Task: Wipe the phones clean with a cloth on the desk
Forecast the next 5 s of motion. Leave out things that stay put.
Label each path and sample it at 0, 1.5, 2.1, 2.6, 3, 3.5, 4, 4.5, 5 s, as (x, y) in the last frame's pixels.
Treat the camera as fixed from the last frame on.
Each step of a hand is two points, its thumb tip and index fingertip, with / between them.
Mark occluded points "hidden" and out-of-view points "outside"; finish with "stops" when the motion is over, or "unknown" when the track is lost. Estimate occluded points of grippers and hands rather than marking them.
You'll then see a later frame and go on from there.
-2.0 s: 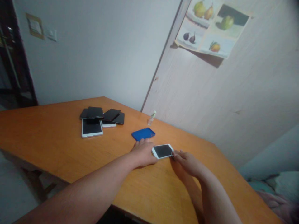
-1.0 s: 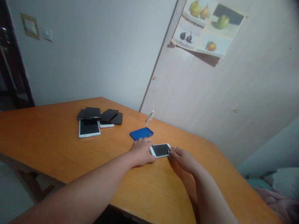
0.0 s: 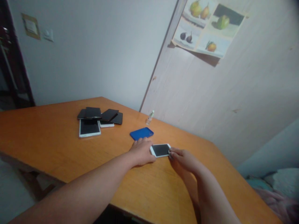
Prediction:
small grey cleaning cloth: (170, 153) (156, 155) (156, 154) (158, 152) (168, 149) (157, 156) (162, 153) (168, 151) (168, 150)
left hand: (155, 159)/(153, 149) (155, 158)/(153, 140) (154, 158)/(153, 142) (157, 158)/(153, 147) (154, 159)/(153, 148) stops
right hand: (170, 152)/(166, 152) (158, 155)/(154, 151) (157, 156)/(151, 153) (158, 158)/(154, 153) (170, 148)/(168, 147) (159, 156)/(155, 156) (164, 155)/(160, 156) (168, 156)/(163, 153) (167, 156)/(162, 152)

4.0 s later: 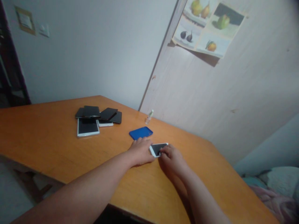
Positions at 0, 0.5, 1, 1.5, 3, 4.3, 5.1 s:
small grey cleaning cloth: (161, 152) (167, 150) (167, 150) (168, 149) (154, 148) (161, 149) (160, 157)
left hand: (154, 158)/(152, 149) (155, 159)/(152, 149) (155, 159)/(153, 149) (156, 159)/(153, 149) (155, 156)/(152, 138) (156, 158)/(153, 140) (156, 158)/(153, 144)
right hand: (163, 154)/(159, 156) (167, 155)/(162, 152) (166, 155)/(161, 152) (167, 152)/(162, 148) (155, 150)/(151, 144) (162, 149)/(160, 145) (163, 158)/(157, 153)

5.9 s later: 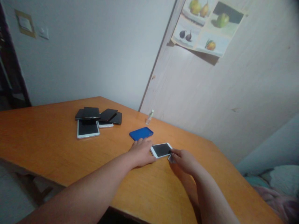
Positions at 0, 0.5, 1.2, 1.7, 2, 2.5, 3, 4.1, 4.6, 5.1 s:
small grey cleaning cloth: (170, 157) (167, 163) (166, 158) (172, 152) (174, 158) (173, 155) (172, 153) (166, 146) (162, 144) (152, 145)
left hand: (157, 159)/(154, 149) (157, 159)/(154, 150) (159, 159)/(154, 150) (159, 160)/(151, 148) (154, 159)/(151, 150) (153, 158)/(150, 149) (153, 157)/(151, 149) (153, 157)/(150, 150) (154, 157)/(151, 149) (154, 156)/(152, 138)
right hand: (173, 155)/(167, 155) (169, 158)/(161, 152) (169, 154)/(164, 149) (174, 151)/(173, 151) (174, 156)/(173, 158) (173, 154)/(172, 153) (172, 153)/(172, 154) (165, 149)/(163, 151) (161, 148)/(157, 148) (154, 150)/(150, 145)

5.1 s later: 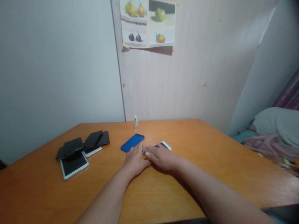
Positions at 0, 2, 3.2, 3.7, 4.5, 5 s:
small grey cleaning cloth: (144, 151) (149, 155) (149, 156) (149, 157) (146, 154) (147, 155)
right hand: (147, 155)/(143, 150) (151, 157)/(150, 160) (151, 159)/(145, 159) (151, 160)/(146, 160) (146, 155)/(142, 155) (148, 155)/(143, 155)

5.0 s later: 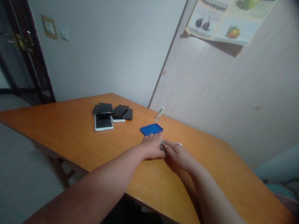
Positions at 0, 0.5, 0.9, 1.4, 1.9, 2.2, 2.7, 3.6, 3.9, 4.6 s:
small grey cleaning cloth: (163, 146) (162, 146) (165, 149) (178, 144) (175, 141) (164, 143) (164, 143) (179, 146) (175, 145) (180, 158)
left hand: (163, 154)/(164, 138) (164, 154)/(164, 136) (165, 155)/(164, 135) (163, 154)/(163, 140) (165, 156)/(163, 147) (168, 156)/(163, 146) (166, 155)/(164, 143) (168, 158)/(164, 146) (168, 158)/(162, 147) (165, 157)/(162, 146)
right hand: (165, 147)/(158, 144) (165, 148)/(159, 146) (167, 152)/(160, 151) (176, 145)/(172, 144) (174, 145)/(171, 141) (166, 148)/(161, 143) (167, 149)/(162, 142) (178, 150)/(174, 148) (176, 150)/(171, 149) (179, 153)/(180, 153)

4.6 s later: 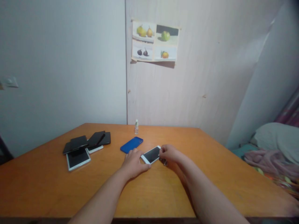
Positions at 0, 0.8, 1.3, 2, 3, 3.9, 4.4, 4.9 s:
small grey cleaning cloth: (164, 161) (166, 158) (166, 160) (164, 163) (166, 159) (159, 166) (156, 170) (150, 157)
left hand: (149, 166)/(145, 157) (150, 166)/(144, 158) (150, 166)/(144, 157) (150, 166)/(145, 157) (150, 166)/(145, 157) (150, 166)/(145, 157) (150, 167)/(145, 159) (148, 160)/(149, 147)
right hand: (162, 157)/(162, 156) (163, 155)/(163, 157) (163, 155)/(163, 157) (160, 158)/(161, 160) (164, 154)/(164, 156) (158, 158)/(159, 161) (152, 163)/(153, 164) (150, 151)/(153, 151)

